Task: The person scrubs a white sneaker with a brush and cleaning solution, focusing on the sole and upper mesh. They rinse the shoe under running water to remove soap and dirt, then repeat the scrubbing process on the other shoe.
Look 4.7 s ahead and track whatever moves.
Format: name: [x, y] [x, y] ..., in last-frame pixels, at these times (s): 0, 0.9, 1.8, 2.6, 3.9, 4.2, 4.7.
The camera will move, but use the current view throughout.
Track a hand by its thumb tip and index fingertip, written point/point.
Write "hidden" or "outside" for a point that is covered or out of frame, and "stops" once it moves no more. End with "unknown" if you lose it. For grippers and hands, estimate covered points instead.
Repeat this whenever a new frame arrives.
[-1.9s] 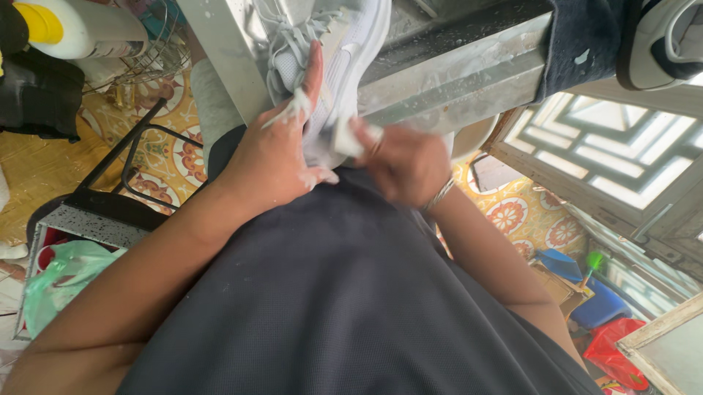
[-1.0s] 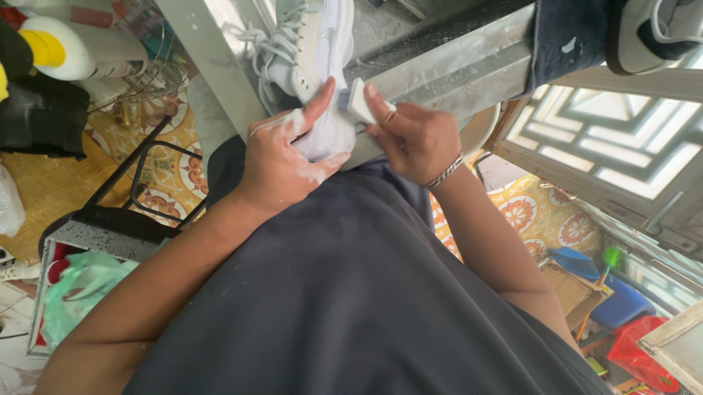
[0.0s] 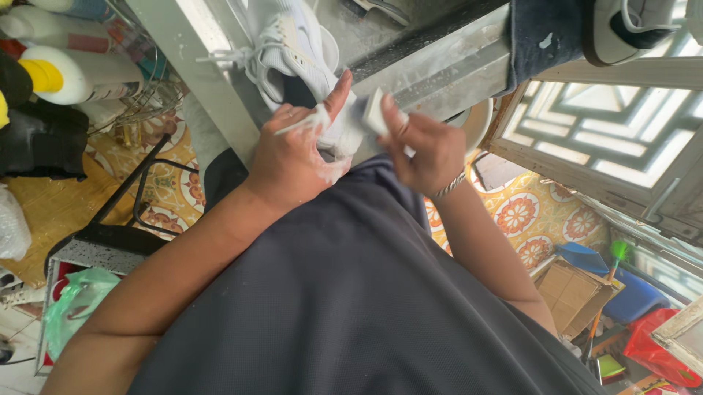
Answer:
white mesh sneaker: [304, 68] [319, 75] [256, 15] [329, 112] [341, 117] stops
white scrub brush with blue bristles: [375, 113] [408, 26] hidden [378, 90] [413, 82] [411, 77] [389, 111]
left hand: [345, 157]/[347, 72] [325, 141]/[313, 56] [257, 23]/outside [378, 37]/[367, 29] [380, 65]/[360, 55] [376, 61]/[356, 57] [377, 55]/[356, 52]
right hand: [379, 146]/[373, 105] [406, 60]/[424, 5] [334, 55]/[324, 37] [398, 115]/[388, 77] [420, 109]/[425, 70] [418, 104]/[424, 66] [399, 135]/[398, 99]

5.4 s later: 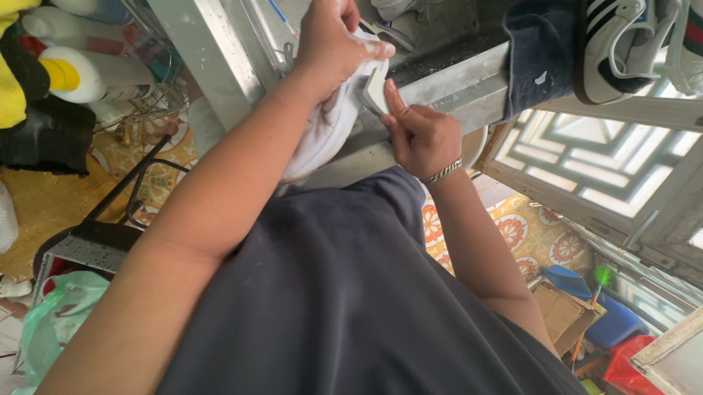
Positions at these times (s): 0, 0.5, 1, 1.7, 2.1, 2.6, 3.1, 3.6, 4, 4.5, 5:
white mesh sneaker: [335, 115] [328, 100] [319, 92] [291, 109] [285, 105] [288, 105] [288, 104] [289, 107] [286, 100] [285, 119] [230, 177]
white scrub brush with blue bristles: [375, 90] [336, 129] [334, 111] [319, 157] [328, 168] [328, 164] [350, 127] [353, 141] [341, 145] [363, 79] [380, 62]
left hand: [385, 51]/[346, 31] [375, 41]/[345, 27] [344, 49]/[321, 10] [325, 164]/[313, 117] [328, 167]/[317, 134] [331, 165]/[321, 116] [337, 163]/[321, 109] [330, 167]/[322, 113] [321, 169]/[316, 119] [307, 174]/[293, 125] [276, 188]/[222, 130]
right hand: [376, 126]/[372, 108] [354, 147]/[344, 113] [349, 136]/[344, 100] [335, 173]/[329, 133] [348, 174]/[343, 137] [347, 176]/[340, 138] [348, 155]/[352, 111] [355, 161]/[356, 124] [348, 164]/[351, 128] [373, 105]/[374, 66] [318, 87]/[308, 77]

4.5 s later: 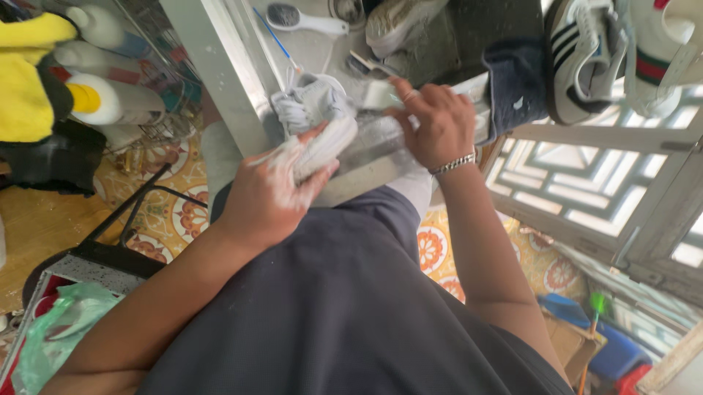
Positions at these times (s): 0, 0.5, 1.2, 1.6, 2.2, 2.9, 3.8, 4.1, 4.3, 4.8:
white mesh sneaker: [319, 123] [292, 156] [360, 95] [383, 81] [369, 75] [365, 59] [373, 79] [383, 94] [382, 96] [330, 93]
white scrub brush with blue bristles: [379, 97] [398, 81] [441, 45] [424, 56] [403, 46] [370, 97] [433, 59] [397, 141] [389, 138] [434, 64]
left hand: [335, 171]/[324, 129] [328, 166]/[290, 117] [385, 122]/[374, 53] [403, 98]/[387, 40] [390, 103]/[381, 18] [383, 101]/[380, 25] [382, 112]/[364, 41] [333, 121]/[332, 88] [339, 179]/[322, 122] [329, 168]/[320, 122]
right hand: [387, 119]/[390, 86] [331, 107]/[322, 98] [433, 90]/[444, 27] [421, 100]/[429, 48] [401, 93]/[411, 40] [386, 117]/[396, 73] [378, 134]/[418, 63] [403, 103]/[407, 77] [424, 85]/[408, 81] [417, 99]/[431, 64]

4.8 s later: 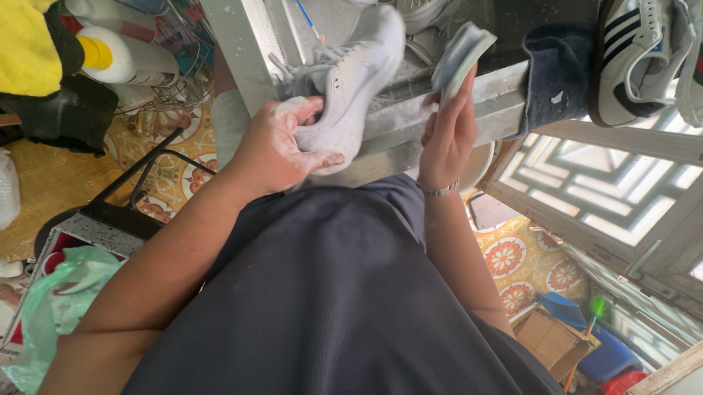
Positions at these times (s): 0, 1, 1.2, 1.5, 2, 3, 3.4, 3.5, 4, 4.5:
white mesh sneaker: [351, 82] [361, 77] [346, 83] [345, 76] [352, 82] [356, 73] [395, 9] outside outside outside
white scrub brush with blue bristles: [461, 60] [350, 130] [375, 110] [368, 131] [382, 122] [376, 135] outside outside outside outside
left hand: [344, 159]/[338, 112] [363, 158]/[352, 95] [357, 154]/[365, 92] [361, 144]/[369, 95] [355, 152]/[366, 102] [349, 161]/[346, 114] [375, 73]/[375, 26] [388, 44]/[396, 0] outside outside
right hand: [440, 96]/[457, 60] [374, 143]/[368, 115] [384, 137]/[383, 104] [384, 148]/[383, 117] [385, 149]/[382, 117] [390, 153]/[392, 120] outside/[415, 8] outside outside outside

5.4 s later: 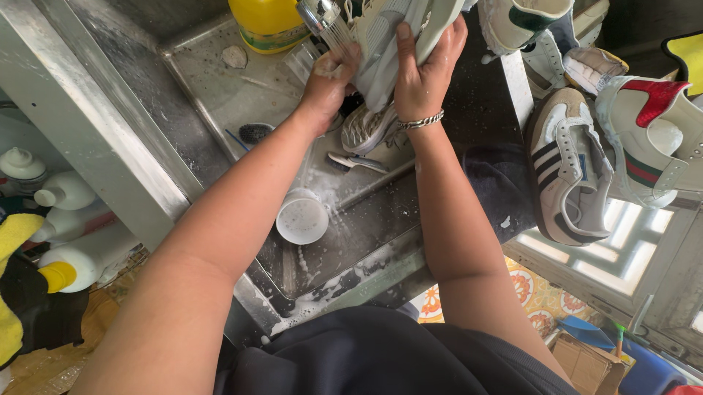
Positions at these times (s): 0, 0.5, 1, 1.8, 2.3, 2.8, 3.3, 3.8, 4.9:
white mesh sneaker: [379, 44] [366, 70] [379, 98] [353, 102] [373, 109] [287, 117] [292, 102] [292, 105] [325, 125]
white scrub brush with blue bristles: [439, 20] [421, 30] [391, 52] [398, 55] [425, 53] [356, 129] [311, 130] [289, 138] [367, 97]
left hand: [356, 52]/[366, 56] [344, 53]/[362, 64] [380, 113]/[385, 71] [352, 70]/[353, 86] [366, 104]/[374, 89] [256, 130]/[280, 117] [273, 134]/[288, 127] [266, 132]/[284, 123] [247, 103]/[275, 104]
right hand: [403, 31]/[426, 9] [394, 42]/[403, 35] [389, 79]/[380, 91] [393, 59]/[371, 84] [412, 68]/[416, 68] [374, 161]/[385, 115] [319, 159]/[319, 117] [320, 160]/[313, 131] [384, 130]/[350, 114]

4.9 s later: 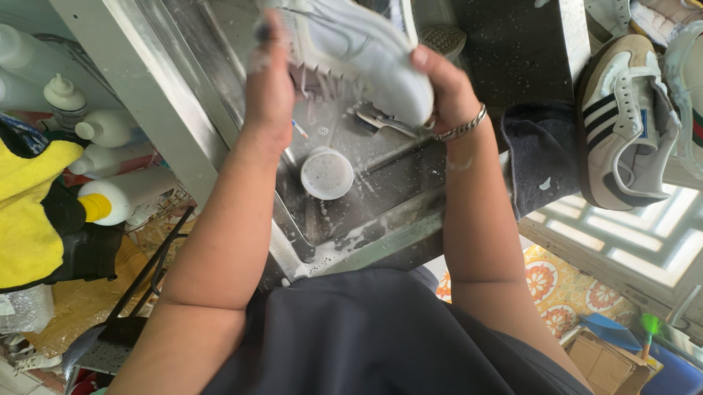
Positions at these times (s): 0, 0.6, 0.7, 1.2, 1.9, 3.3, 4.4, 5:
white mesh sneaker: [357, 53] [363, 57] [362, 49] [324, 45] [332, 78] [349, 49] [366, 30] [389, 10]
white scrub brush with blue bristles: [404, 20] [420, 111] [417, 95] outside hidden hidden hidden hidden
left hand: [278, 22]/[305, 31] [325, 56]/[359, 58] [316, 47]/[350, 43] [319, 56]/[344, 44] [320, 76]/[335, 68] [333, 57]/[345, 44] [361, 35]/[371, 30] [391, 15]/[397, 11]
right hand: [421, 51]/[383, 47] [415, 22]/[381, 70] [407, 32]/[390, 67] [408, 25]/outside [395, 30]/[399, 19] [403, 3]/[361, 11] [421, 2]/[376, 5] outside

